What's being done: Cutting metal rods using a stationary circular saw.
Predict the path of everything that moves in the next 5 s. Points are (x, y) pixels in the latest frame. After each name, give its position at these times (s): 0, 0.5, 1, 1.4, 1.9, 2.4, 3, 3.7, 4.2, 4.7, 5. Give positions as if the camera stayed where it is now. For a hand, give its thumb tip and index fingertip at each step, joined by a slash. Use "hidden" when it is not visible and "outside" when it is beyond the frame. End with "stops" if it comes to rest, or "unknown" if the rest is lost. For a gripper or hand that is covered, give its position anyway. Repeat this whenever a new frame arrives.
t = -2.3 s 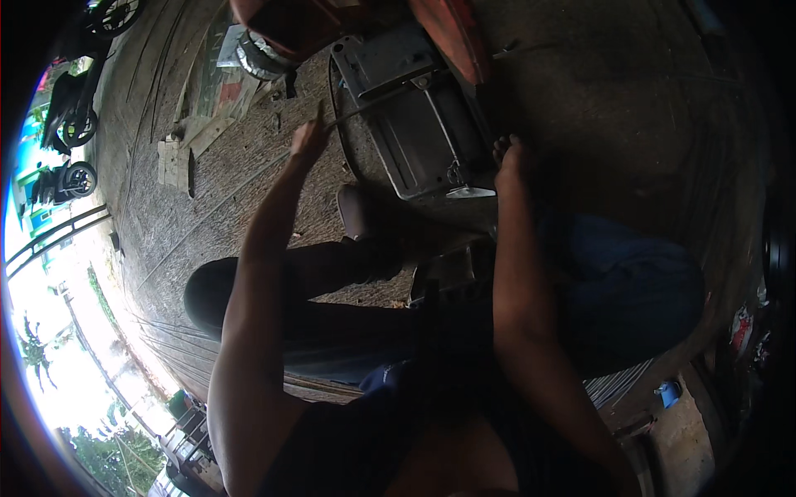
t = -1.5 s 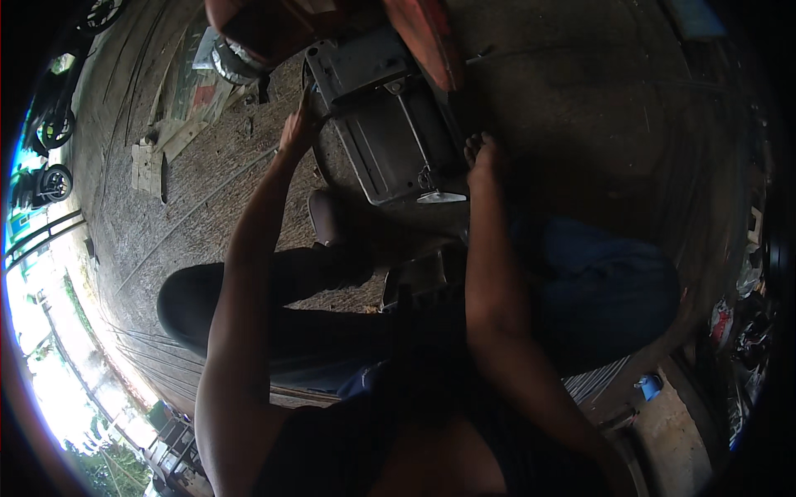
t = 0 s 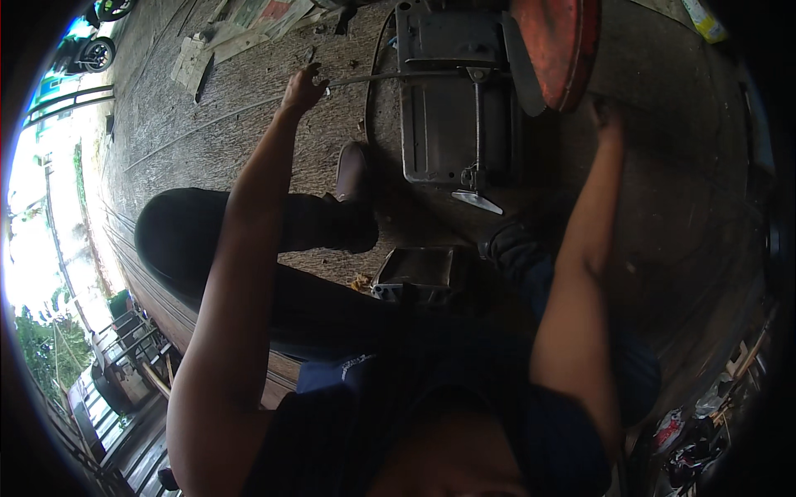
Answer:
long metal rod: (342, 82) (360, 75) (377, 75) (421, 69) (410, 70) (398, 71) (401, 72) (408, 67) stops
left hand: (319, 82)/(310, 64) (335, 90)/(326, 68) (359, 80)/(359, 67) (356, 76)/(359, 67) (358, 77)/(361, 72) (358, 77)/(361, 70) (376, 76)/(379, 72) (384, 72)/(386, 66) (396, 73)/(397, 65) (396, 72)/(399, 64) (390, 73)/(392, 68)
right hand: (587, 97)/(586, 92) (609, 92)/(602, 84) (582, 88)/(580, 83) (579, 80)/(579, 80) (578, 88)/(579, 86) (583, 86)/(585, 88) (597, 91)/(594, 87) (555, 75)/(548, 77) (541, 74)/(542, 75) stops

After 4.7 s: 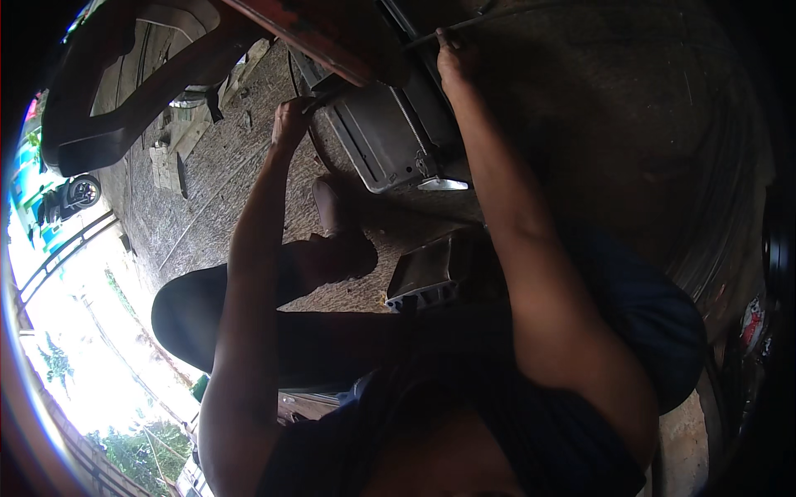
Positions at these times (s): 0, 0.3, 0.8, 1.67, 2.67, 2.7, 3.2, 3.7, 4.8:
long metal rod: (323, 101) (324, 99) (325, 98) (305, 110) hidden hidden hidden hidden hidden
red chop saw head with handle: (236, 31) (236, 31) (236, 31) (236, 17) (311, 60) (310, 60) (313, 56) (310, 60) (337, 56)
left hand: (316, 104)/(316, 96) (312, 108)/(311, 102) (312, 108)/(312, 101) (128, 53)/(105, 21) (295, 172)/(300, 159) (296, 173)/(301, 160) (269, 175)/(295, 159) (269, 168)/(293, 182) (305, 137)/(286, 103)
right hand: (437, 29)/(442, 32) (440, 28)/(447, 33) (444, 29)/(447, 32) (452, 36)/(452, 38) (456, 55)/(458, 53) (456, 56)/(458, 53) (454, 65)/(455, 61) (443, 84)/(444, 78) (442, 145)/(442, 128)

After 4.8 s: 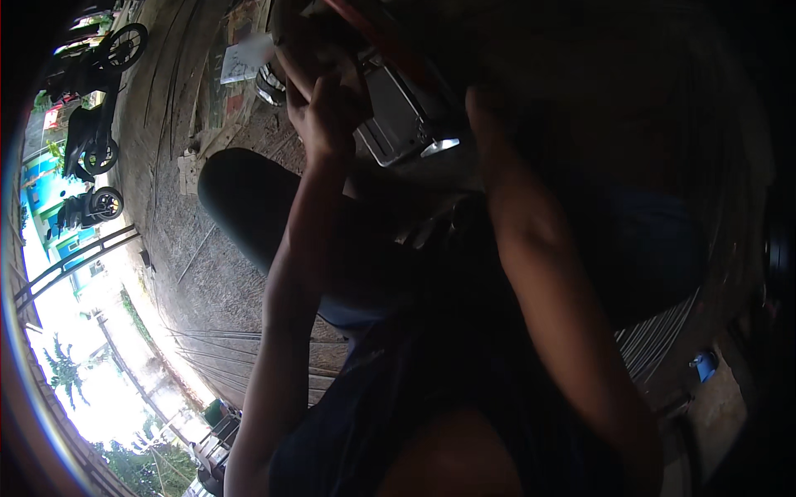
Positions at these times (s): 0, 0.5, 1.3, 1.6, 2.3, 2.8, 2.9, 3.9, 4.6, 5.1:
red chop saw head with handle: (348, 43) (366, 22) (347, 44) (336, 48) (358, 36) (344, 42) (341, 41) outside outside (307, 12)
silver vise crank handle: (440, 145) (464, 143) (432, 151) (425, 151) (452, 145) (434, 150) (434, 148) hidden hidden hidden
left hand: (329, 77)/(317, 65) (349, 67)/(327, 50) (337, 74)/(317, 60) (333, 76)/(317, 61) (342, 69)/(313, 52) (337, 72)/(322, 64) (333, 74)/(325, 67) (307, 32)/(295, 9) (271, 23)/(278, 14) (285, 56)/(305, 50)
right hand: (434, 123)/(434, 112) (458, 136)/(466, 133) (424, 157)/(439, 135) (439, 137)/(446, 133) (448, 149)/(465, 141) (428, 158)/(440, 141) (425, 157)/(440, 138) (290, 11)/outside outside (333, 22)/(355, 8)

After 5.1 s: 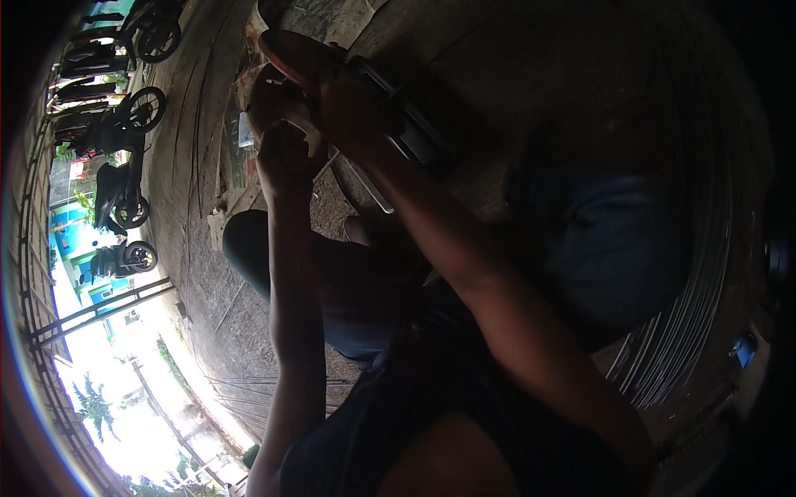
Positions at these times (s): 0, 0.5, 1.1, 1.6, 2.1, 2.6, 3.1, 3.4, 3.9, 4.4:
red chop saw head with handle: (294, 82) (305, 86) (304, 88) (310, 90) stops
left hand: (277, 128)/(292, 120) (293, 137)/(302, 135) (319, 143)/(316, 137) (327, 141)/(320, 136) (336, 143)/(318, 137) (308, 141)/(317, 136) stops
right hand: (310, 92)/(328, 75) (324, 100)/(338, 80) (329, 106)/(343, 85) stops

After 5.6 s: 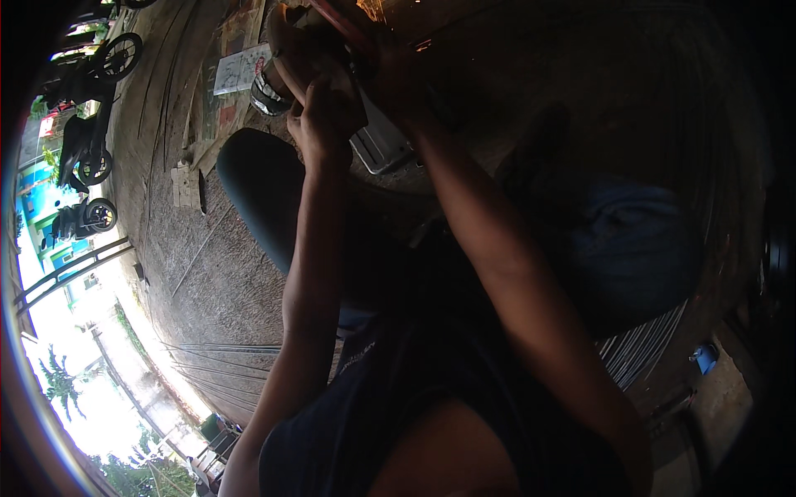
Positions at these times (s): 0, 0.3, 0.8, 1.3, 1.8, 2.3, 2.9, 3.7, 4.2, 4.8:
red chop saw head with handle: (330, 37) (328, 39) (327, 42) (332, 43) (334, 43) (334, 44) (335, 47) (344, 57) (269, 36) outside
left hand: (321, 80)/(329, 85) (320, 81)/(328, 85) (325, 83)/(331, 88) (326, 83)/(332, 87) (329, 84)/(332, 88) (331, 84)/(333, 88) (331, 86)/(335, 88) (350, 103)/(347, 98) (237, 22)/(254, 18) outside
right hand: (350, 49)/(368, 33) (352, 51)/(367, 33) (353, 53)/(367, 35) (352, 54)/(368, 32) (357, 58)/(371, 33) (359, 56)/(372, 34) (358, 56)/(372, 38) (376, 72)/(393, 50) (246, 5)/outside outside

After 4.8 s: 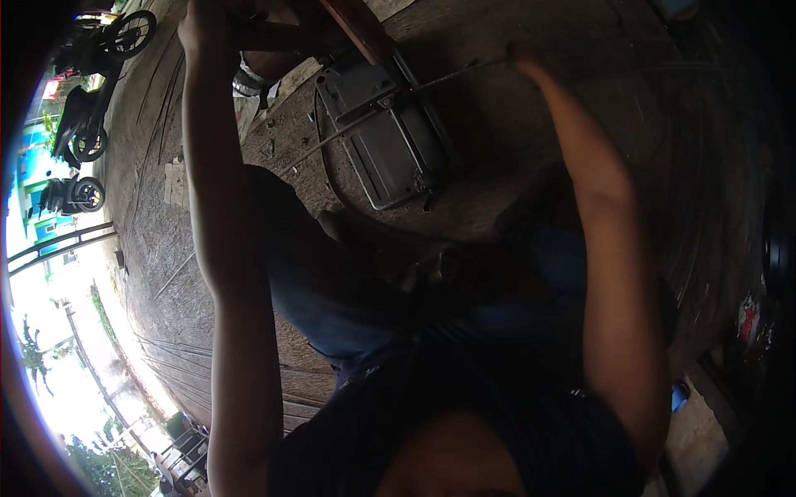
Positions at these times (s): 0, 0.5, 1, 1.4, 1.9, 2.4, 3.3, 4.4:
red chop saw head with handle: (305, 25) (259, 65) (258, 62) (264, 64) (264, 67) (265, 66) stops
cut length of metal rod: (522, 58) (440, 62) (447, 50) (437, 53) (437, 57) stops
left hand: outside (156, 25)/(183, 26) (167, 19)/(187, 27) (171, 15)/(183, 22) (163, 10)/(181, 20) (174, 12)/(185, 22) stops
right hand: (505, 49)/(503, 34) (428, 67)/(424, 63) (430, 53)/(435, 48) (416, 61)/(420, 57) (416, 65)/(419, 62) (414, 66)/(419, 62) (414, 65)/(421, 61) (423, 68)/(427, 62)

